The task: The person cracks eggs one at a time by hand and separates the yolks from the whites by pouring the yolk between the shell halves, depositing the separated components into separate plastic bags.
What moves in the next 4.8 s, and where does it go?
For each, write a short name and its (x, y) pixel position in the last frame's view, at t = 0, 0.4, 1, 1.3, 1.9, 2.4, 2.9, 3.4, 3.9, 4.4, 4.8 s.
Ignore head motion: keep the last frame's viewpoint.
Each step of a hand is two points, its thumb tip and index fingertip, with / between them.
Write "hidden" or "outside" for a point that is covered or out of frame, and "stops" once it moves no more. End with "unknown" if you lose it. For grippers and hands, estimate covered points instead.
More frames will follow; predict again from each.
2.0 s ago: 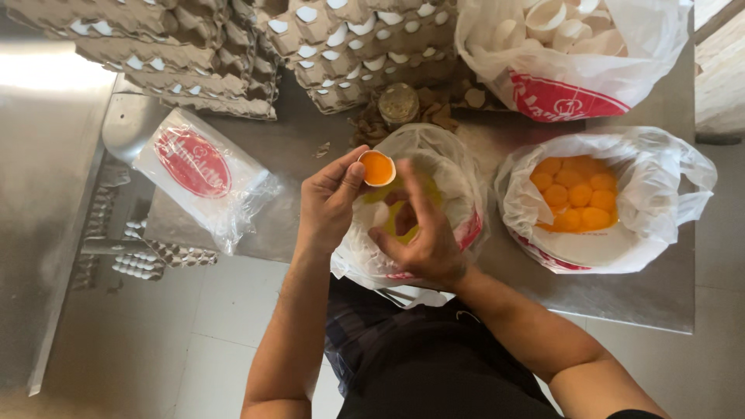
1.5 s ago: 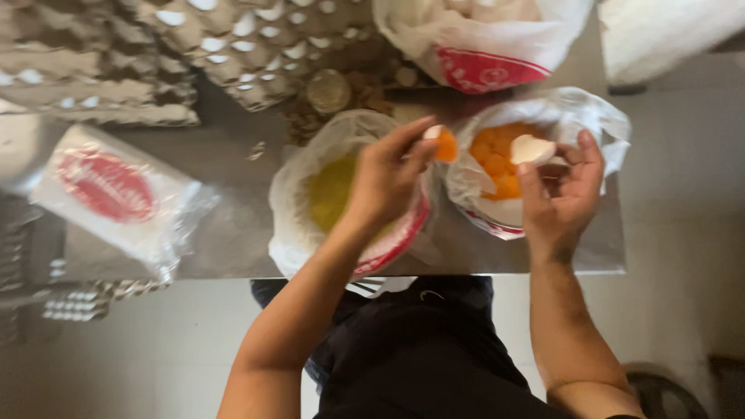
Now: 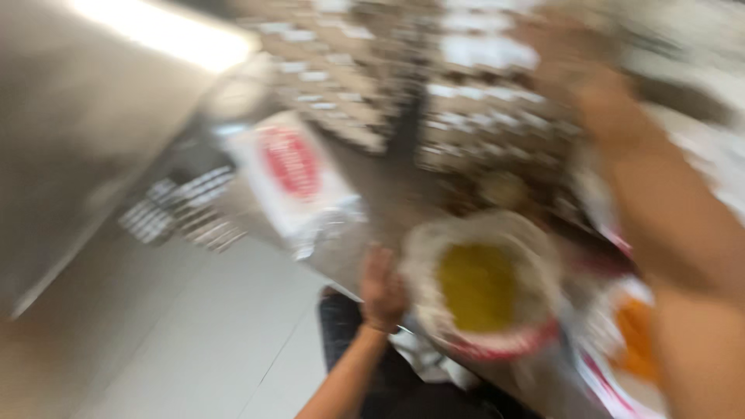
white egg: hidden (522, 36) (529, 174) (534, 178) (519, 257) (519, 258) (527, 254) (511, 258) (515, 256) (524, 240) (526, 245)
left hand: (396, 274)/(387, 250) (399, 277)/(384, 257) (398, 265)/(386, 246) (399, 262)/(387, 242) (516, 267)/(515, 241) (524, 260)/(518, 242) (483, 227)/(489, 223) (500, 263)/(498, 244) (498, 259)/(491, 234) (521, 302)/(490, 237) (511, 289)/(501, 226)
right hand: (533, 73)/(517, 32) (535, 137)/(549, 103) (521, 182)/(538, 167) (531, 180)/(542, 167) (519, 273)/(526, 243) (519, 267)/(524, 245) (535, 272)/(540, 246) (530, 274)/(539, 249) (524, 273)/(531, 246) (534, 258)/(543, 231) (541, 259)/(540, 232)

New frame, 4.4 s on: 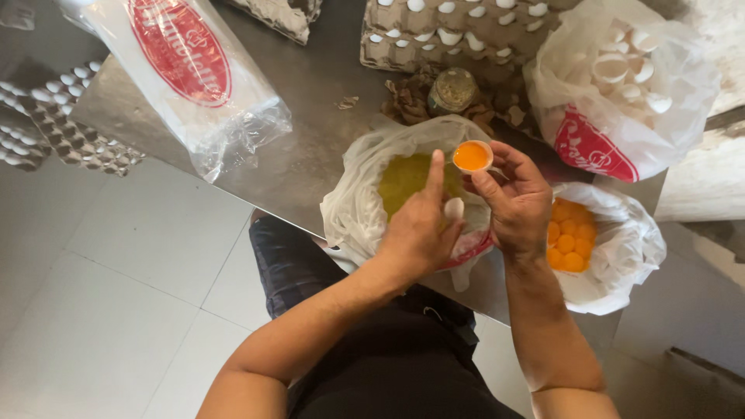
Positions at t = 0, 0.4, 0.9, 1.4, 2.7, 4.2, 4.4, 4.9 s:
white egg: (471, 156) (473, 161) (571, 217) (566, 224) hidden hidden hidden hidden
white egg: hidden hidden hidden hidden outside (464, 163) (469, 163) (462, 162)
left hand: (463, 221)/(437, 152) (455, 208)/(449, 140) (425, 190)/(421, 166) (527, 192)/(522, 172) (361, 198)/(344, 165) (469, 174)/(466, 153) (478, 168)/(473, 153) (443, 131)/(444, 129)
right hand: (479, 175)/(490, 145) (486, 175)/(487, 146) (540, 206)/(551, 181) (534, 204)/(541, 185) outside (463, 178)/(470, 149) (466, 178)/(466, 150) (469, 179)/(473, 151)

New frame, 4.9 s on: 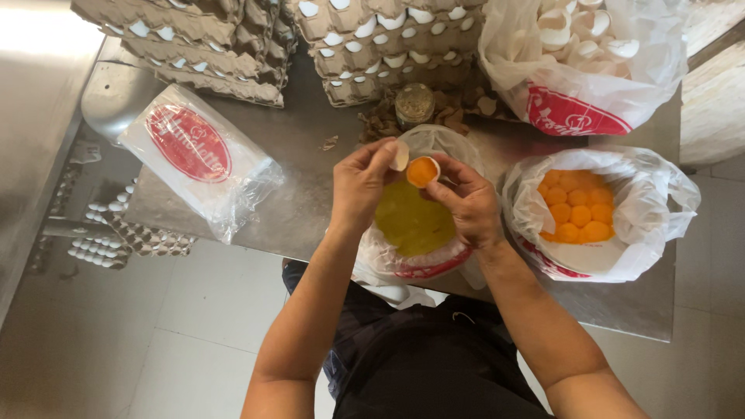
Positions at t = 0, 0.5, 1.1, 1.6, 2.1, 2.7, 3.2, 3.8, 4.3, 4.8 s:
white egg: (421, 171) (420, 172) (408, 181) (426, 173) (432, 174) (488, 173) (544, 204) hidden hidden hidden
white egg: outside outside outside outside outside outside outside outside outside (506, 127)
left hand: (392, 148)/(397, 144) (405, 184)/(400, 163) (399, 186)/(401, 166) (394, 196)/(386, 169) (428, 227)/(394, 162) (410, 218)/(407, 196) (504, 195)/(493, 174) (405, 194)/(385, 168) (356, 232)/(332, 208) (250, 290)/(236, 282)
right hand: (432, 185)/(430, 158) (433, 186)/(434, 153) (433, 187)/(434, 155) (445, 177)/(437, 154) (451, 173)/(441, 152) (513, 181)/(508, 162) (552, 217)/(566, 192) (568, 20)/outside outside (511, 131)/(515, 111)

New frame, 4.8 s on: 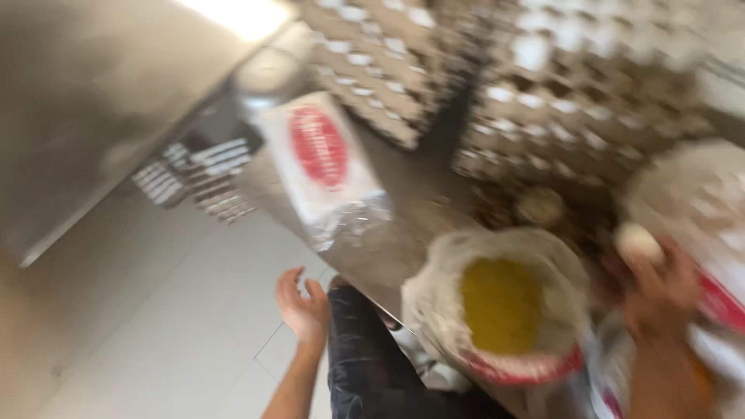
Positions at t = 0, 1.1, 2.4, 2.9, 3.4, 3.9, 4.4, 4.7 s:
white egg: (638, 244) (592, 214) (599, 277) (596, 275) (590, 271) (587, 271) (575, 275) (580, 272)
left hand: (314, 281)/(307, 268) (308, 271)/(289, 243) (585, 281)/(587, 255) (592, 282)/(589, 260) (575, 251)/(568, 240) (535, 239)/(535, 226) (549, 272)/(548, 248) (563, 276)/(558, 246)
right hand: (638, 250)/(647, 232) (587, 223)/(609, 209) (577, 288)/(582, 256) (567, 281)/(573, 256) (572, 284)/(579, 256) (577, 285)/(587, 259) (588, 289)/(616, 272) (563, 286)/(579, 261)

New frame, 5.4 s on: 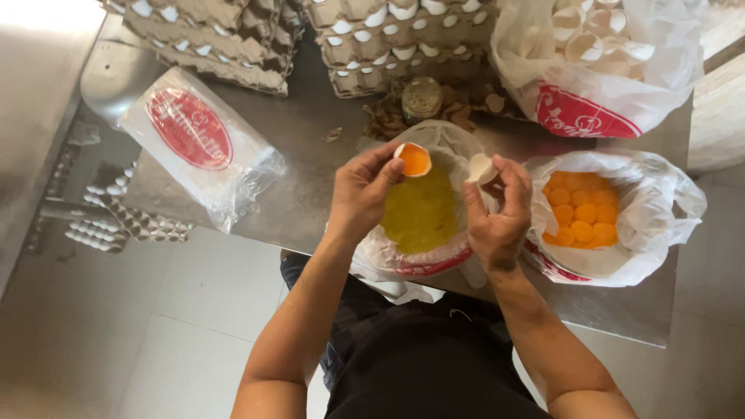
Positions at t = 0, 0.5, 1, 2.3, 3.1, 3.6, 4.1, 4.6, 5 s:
white egg: (412, 159) (403, 150) (407, 157) (647, 113) hidden hidden hidden hidden hidden
white egg: hidden hidden hidden outside outside (415, 76) (433, 113) (454, 111) (444, 169)
left hand: (400, 164)/(401, 146) (391, 153)/(387, 137) (390, 156)/(394, 141) (531, 177)/(516, 132) (347, 227)/(329, 206) (350, 230)/(331, 212) (350, 228)/(334, 209) (349, 216)/(335, 196) (439, 173)/(438, 146)
right hand: (465, 185)/(492, 158) (391, 221)/(451, 159) (398, 219)/(452, 147) (635, 126)/(659, 110) outside (437, 77)/(449, 53) (448, 119)/(457, 98) (466, 115)/(466, 102) (469, 162)/(453, 156)

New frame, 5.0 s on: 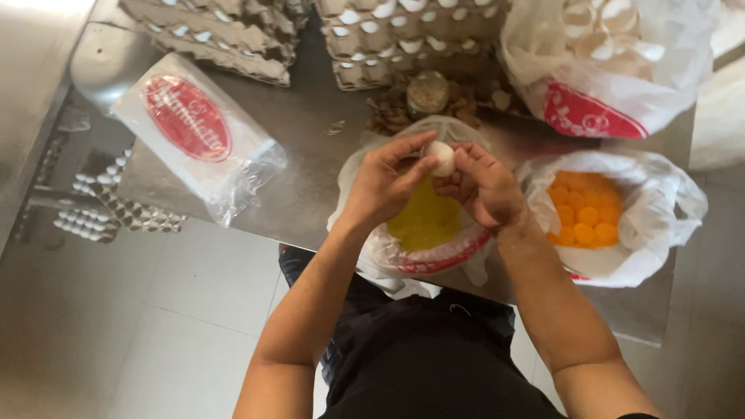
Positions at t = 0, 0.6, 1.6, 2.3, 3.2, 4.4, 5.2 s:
white egg: (439, 158) (438, 172) (437, 172) (436, 167) (435, 166) (451, 153) (644, 161)
left hand: (433, 163)/(433, 136) (440, 174)/(436, 159) (436, 169)/(431, 161) (417, 174)/(406, 147) (425, 166)/(421, 145) (424, 142)/(434, 135) (600, 175)/(590, 141)
right hand: (463, 152)/(448, 147) (444, 179)/(445, 163) (443, 183)/(442, 163) (447, 179)/(447, 152) (439, 186)/(445, 156) (426, 214)/(468, 154) (620, 180)/(622, 162)

